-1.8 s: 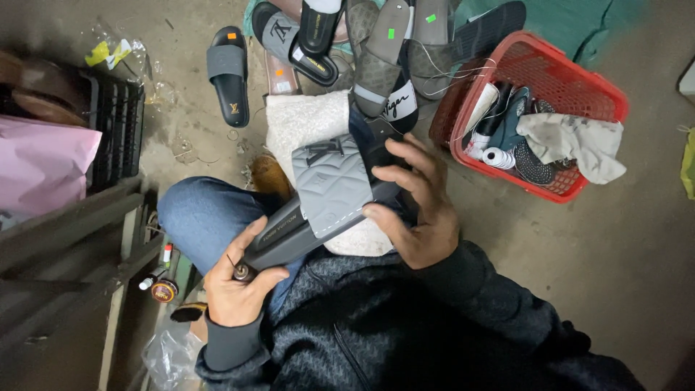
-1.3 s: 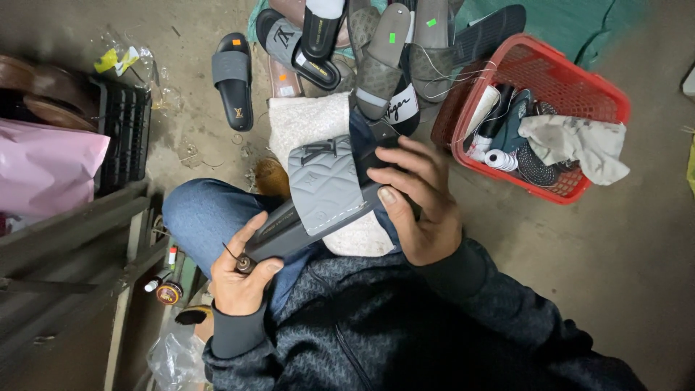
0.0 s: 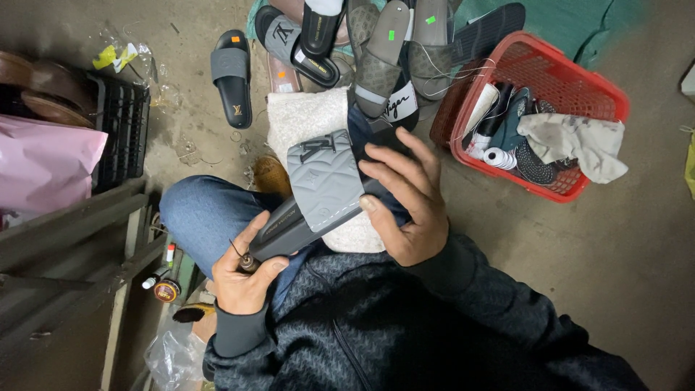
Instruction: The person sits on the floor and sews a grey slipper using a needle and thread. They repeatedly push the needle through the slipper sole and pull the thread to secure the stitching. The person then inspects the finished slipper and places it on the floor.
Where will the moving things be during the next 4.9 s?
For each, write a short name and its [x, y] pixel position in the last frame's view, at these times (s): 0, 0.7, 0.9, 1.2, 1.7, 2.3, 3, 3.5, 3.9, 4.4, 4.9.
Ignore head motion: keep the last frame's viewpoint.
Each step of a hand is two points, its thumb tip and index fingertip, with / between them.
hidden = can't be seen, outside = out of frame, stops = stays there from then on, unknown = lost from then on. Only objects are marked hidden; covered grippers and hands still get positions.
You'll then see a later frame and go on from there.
sewing awl with wooden handle: [247, 261] [255, 271] [262, 281] [274, 291] [283, 296] [275, 286] [254, 272] [168, 314] [32, 379] outside outside
left hand: [292, 258]/[265, 219] [294, 263]/[266, 224] [303, 270]/[267, 236] [316, 278]/[271, 245] [326, 281]/[275, 248] [315, 275]/[269, 240] [287, 258]/[261, 227] [164, 261]/[176, 248] [57, 349]/[67, 281] [198, 351]/[173, 347] [239, 328]/[207, 310]
right hand: [362, 197]/[361, 166] [392, 194]/[389, 188] [382, 197]/[387, 190] [385, 191]/[392, 182] [411, 183]/[407, 186] [398, 188]/[396, 185] [429, 168]/[426, 149] [323, 219]/[323, 165] [290, 286]/[285, 212] [264, 300]/[246, 278] [269, 296]/[240, 292]

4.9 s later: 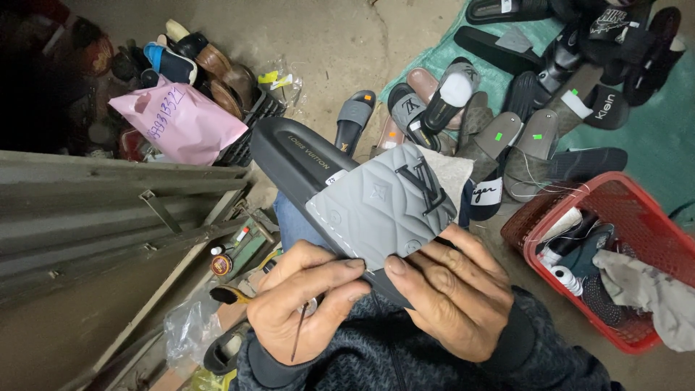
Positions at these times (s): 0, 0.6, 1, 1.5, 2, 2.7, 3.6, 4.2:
sewing awl with wooden handle: [304, 312] [314, 341] [319, 335] [310, 318] [288, 332] [255, 291] [261, 300] [268, 301]
left hand: [367, 290]/[355, 265] [371, 296]/[359, 283] [370, 294]/[361, 277] [359, 286]/[349, 266] [332, 303]/[326, 293] [297, 279]/[264, 234] [277, 262]/[262, 264] [284, 262]/[269, 265]
right hand: [398, 276]/[391, 260] [392, 285]/[399, 259] [403, 274]/[397, 261] [391, 271]/[406, 225] [411, 253]/[414, 206] [411, 292]/[408, 248] [414, 259]/[427, 188] [411, 259]/[432, 187]

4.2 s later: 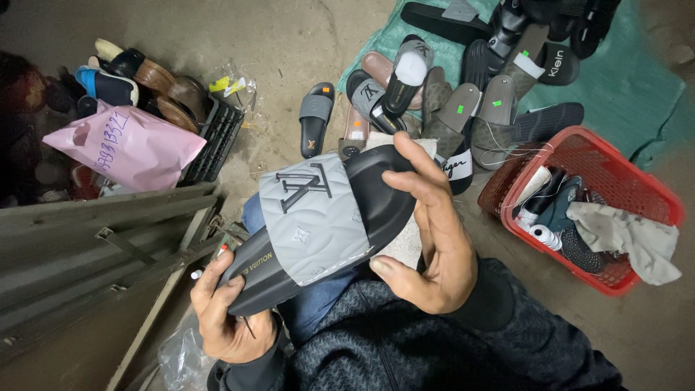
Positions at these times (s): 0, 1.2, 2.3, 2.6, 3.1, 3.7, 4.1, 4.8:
sewing awl with wooden handle: [247, 323] [248, 305] [277, 281] [276, 236] [255, 275] [244, 254] [236, 243] hidden
small red and white lighter: [221, 251] [221, 251] [221, 251] [221, 251] [221, 251] [221, 251] [220, 252] [195, 246]
left hand: [257, 278]/[240, 285] [273, 268]/[249, 265] [313, 259]/[290, 238] [303, 224]/[276, 199] [256, 273]/[261, 270] [245, 252]/[244, 254] [234, 255]/[227, 253] [206, 247]/[203, 245]
right hand: [379, 254]/[387, 177] [377, 238]/[395, 162] [373, 245]/[368, 243] [345, 225]/[338, 222] [360, 188]/[361, 186] [387, 170]/[396, 169] [383, 168]/[392, 168] [353, 180]/[354, 178]

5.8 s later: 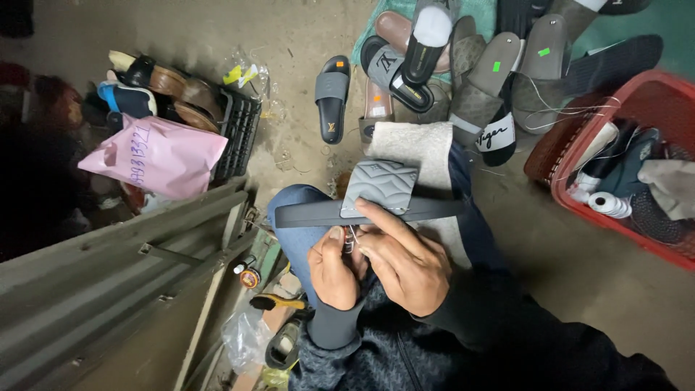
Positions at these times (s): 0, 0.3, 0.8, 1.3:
small red and white lighter: [347, 239] [353, 240] [309, 255] [289, 261]
left hand: [338, 228]/[361, 258] [341, 228]/[363, 255] [340, 239]/[308, 236] [314, 246]/[286, 226]
right hand: [366, 245]/[356, 241] [376, 248]/[366, 243] [387, 238]/[380, 239] [436, 253]/[428, 243]

